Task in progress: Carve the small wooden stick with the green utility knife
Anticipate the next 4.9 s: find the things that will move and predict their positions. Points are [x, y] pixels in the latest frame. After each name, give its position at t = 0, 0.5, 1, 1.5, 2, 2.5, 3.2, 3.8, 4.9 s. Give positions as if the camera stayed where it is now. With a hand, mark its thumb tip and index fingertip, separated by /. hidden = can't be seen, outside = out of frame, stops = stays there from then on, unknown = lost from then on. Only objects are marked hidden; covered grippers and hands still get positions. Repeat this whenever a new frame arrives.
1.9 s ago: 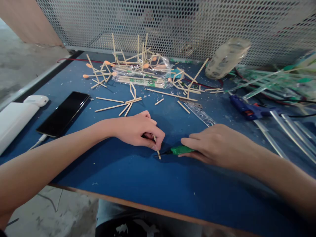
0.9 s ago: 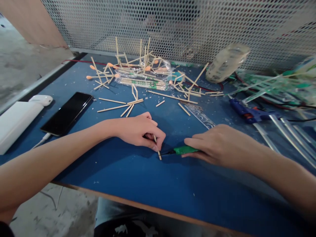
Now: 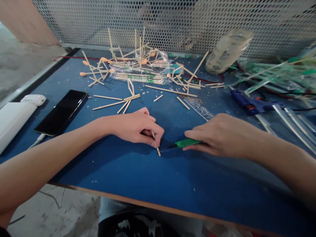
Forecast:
left hand: [158, 148]/[151, 149] [158, 148]/[151, 150] [158, 148]/[151, 149] [159, 148]/[152, 149] [159, 147]/[154, 144] [164, 150]/[153, 148] [163, 151]/[152, 147] stops
right hand: [184, 145]/[192, 143] [184, 147]/[191, 143] [182, 147]/[191, 143] [183, 148]/[191, 144] [182, 147]/[190, 144] [188, 145]/[196, 141] [185, 144]/[192, 141] [183, 147]/[191, 145] [185, 151]/[197, 150]

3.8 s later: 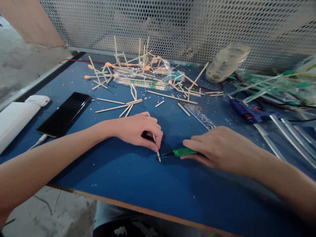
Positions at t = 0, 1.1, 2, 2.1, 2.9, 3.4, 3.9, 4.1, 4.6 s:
left hand: [163, 154]/[153, 152] [162, 154]/[154, 153] [162, 153]/[153, 152] [162, 153]/[153, 152] [162, 153]/[153, 152] [161, 152]/[153, 152] [166, 162]/[152, 156] [166, 162]/[152, 157] [164, 161]/[151, 157]
right hand: [183, 153]/[191, 151] [185, 157]/[196, 156] [185, 155]/[192, 152] [184, 154]/[192, 151] [183, 154]/[191, 153] [183, 154]/[192, 150] [182, 156]/[189, 152] [183, 155]/[191, 152] [182, 153]/[192, 153]

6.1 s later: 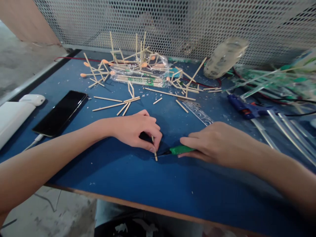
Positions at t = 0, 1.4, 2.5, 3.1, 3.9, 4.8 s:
left hand: [158, 154]/[151, 154] [158, 156]/[151, 155] [157, 158]/[150, 156] [157, 158]/[150, 155] [156, 157]/[149, 155] [162, 162]/[149, 155]

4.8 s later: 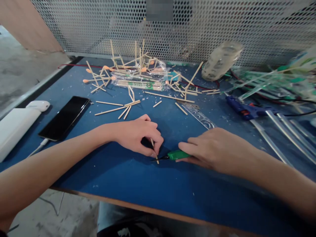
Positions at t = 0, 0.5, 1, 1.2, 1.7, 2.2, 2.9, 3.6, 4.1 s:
green utility knife: [178, 155] [179, 154] [182, 150] [182, 149] [186, 146] [186, 145] [186, 143] [185, 144] [184, 147]
left hand: [163, 163]/[150, 157] [158, 160]/[150, 157] [159, 160]/[151, 157] [160, 160]/[151, 157] [159, 161]/[150, 156] [157, 160]/[149, 156] [162, 163]/[151, 156] stops
right hand: [180, 154]/[190, 150] [180, 155]/[188, 152] [182, 154]/[190, 150] [181, 154]/[192, 151] [182, 152]/[194, 150] [182, 151]/[193, 150] [181, 151]/[192, 148] [181, 151]/[191, 148] [182, 147]/[186, 143]

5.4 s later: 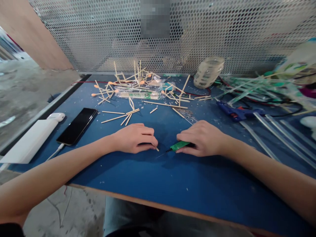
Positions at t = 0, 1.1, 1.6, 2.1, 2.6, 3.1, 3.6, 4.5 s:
green utility knife: [179, 145] [181, 148] [182, 148] [182, 148] [181, 150] [178, 153] [173, 159] [180, 149]
small wooden stick: [154, 145] [153, 157] [155, 152] stops
left hand: [155, 146]/[153, 149] [153, 155]/[145, 158] [155, 152]/[153, 157] [155, 154]/[149, 159] stops
right hand: [174, 149]/[182, 146] [177, 151]/[183, 146] [178, 150]/[184, 145] [177, 150]/[183, 145] [177, 150]/[184, 148] [175, 154]/[185, 152] [174, 152]/[183, 151] [177, 151]/[185, 147]

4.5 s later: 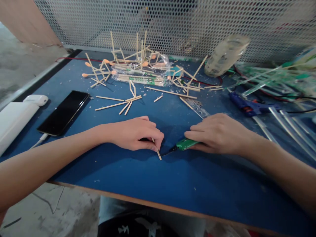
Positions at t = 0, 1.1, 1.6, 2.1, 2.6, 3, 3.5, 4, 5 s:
green utility knife: [185, 144] [183, 144] [184, 145] [184, 147] [180, 152] [182, 150] [179, 153] [181, 151] [183, 149]
right hand: [183, 146]/[189, 141] [181, 147]/[185, 142] [182, 148]/[189, 142] [181, 147]/[190, 143] [182, 146]/[190, 147] [181, 147]/[188, 148] [180, 147]/[189, 148] [182, 145]/[189, 145] [184, 148]/[192, 148]

